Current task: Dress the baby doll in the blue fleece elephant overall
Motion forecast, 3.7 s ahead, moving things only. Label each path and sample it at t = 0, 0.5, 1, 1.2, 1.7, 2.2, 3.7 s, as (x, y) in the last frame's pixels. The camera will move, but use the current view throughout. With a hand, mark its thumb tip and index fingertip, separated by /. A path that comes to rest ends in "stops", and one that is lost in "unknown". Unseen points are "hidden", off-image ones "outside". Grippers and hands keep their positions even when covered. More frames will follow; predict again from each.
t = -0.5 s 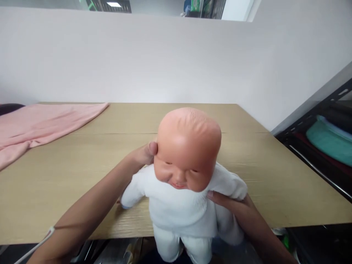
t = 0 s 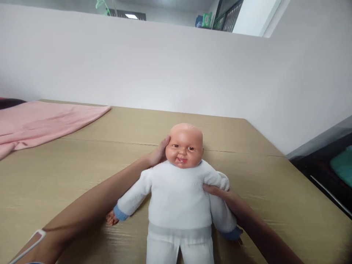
baby doll in white clothes: (180, 198) (182, 177) (181, 167) (180, 164) stops
left hand: (169, 134)/(186, 148) (172, 128)/(186, 137) (171, 123)/(185, 130) (174, 124)/(188, 133) (178, 127)/(188, 135) (179, 128)/(184, 131) (179, 128)/(186, 133)
right hand: (202, 182)/(198, 177) (207, 169)/(200, 167) (206, 169)/(207, 163) (207, 170)/(209, 167) (206, 169)/(207, 167) (206, 171)/(206, 165) (207, 169)/(208, 169)

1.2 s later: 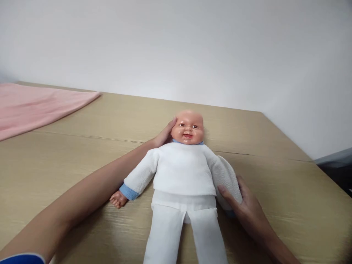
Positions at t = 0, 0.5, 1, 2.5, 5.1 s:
left hand: (176, 116)/(194, 129) (182, 121)/(195, 132) stops

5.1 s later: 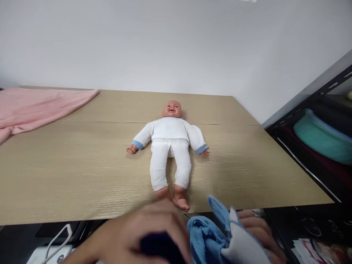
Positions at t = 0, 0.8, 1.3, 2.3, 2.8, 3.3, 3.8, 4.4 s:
blue fleece elephant overall: (220, 238) (184, 130) (179, 126) (178, 130) (184, 131) (180, 125) (179, 131) (182, 130)
left hand: (176, 263)/(189, 239) (183, 129)/(189, 104) (160, 91)/(162, 97) (172, 106)/(176, 106) (172, 120)/(174, 114) (170, 103)/(172, 101) (177, 121)/(178, 112) (172, 124)/(177, 117)
right hand: (247, 246)/(234, 241) (187, 103)/(191, 99) (181, 98)/(187, 92) (188, 129)/(176, 100) (191, 110)/(191, 99) (191, 109)/(192, 102) unknown

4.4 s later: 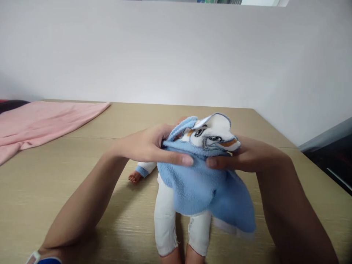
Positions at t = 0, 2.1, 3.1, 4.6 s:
blue fleece elephant overall: (202, 175) (199, 147) (185, 236) (182, 246)
left hand: (187, 167)/(194, 153) (185, 158)/(190, 140) (161, 238)/(162, 215) (160, 248)/(160, 227)

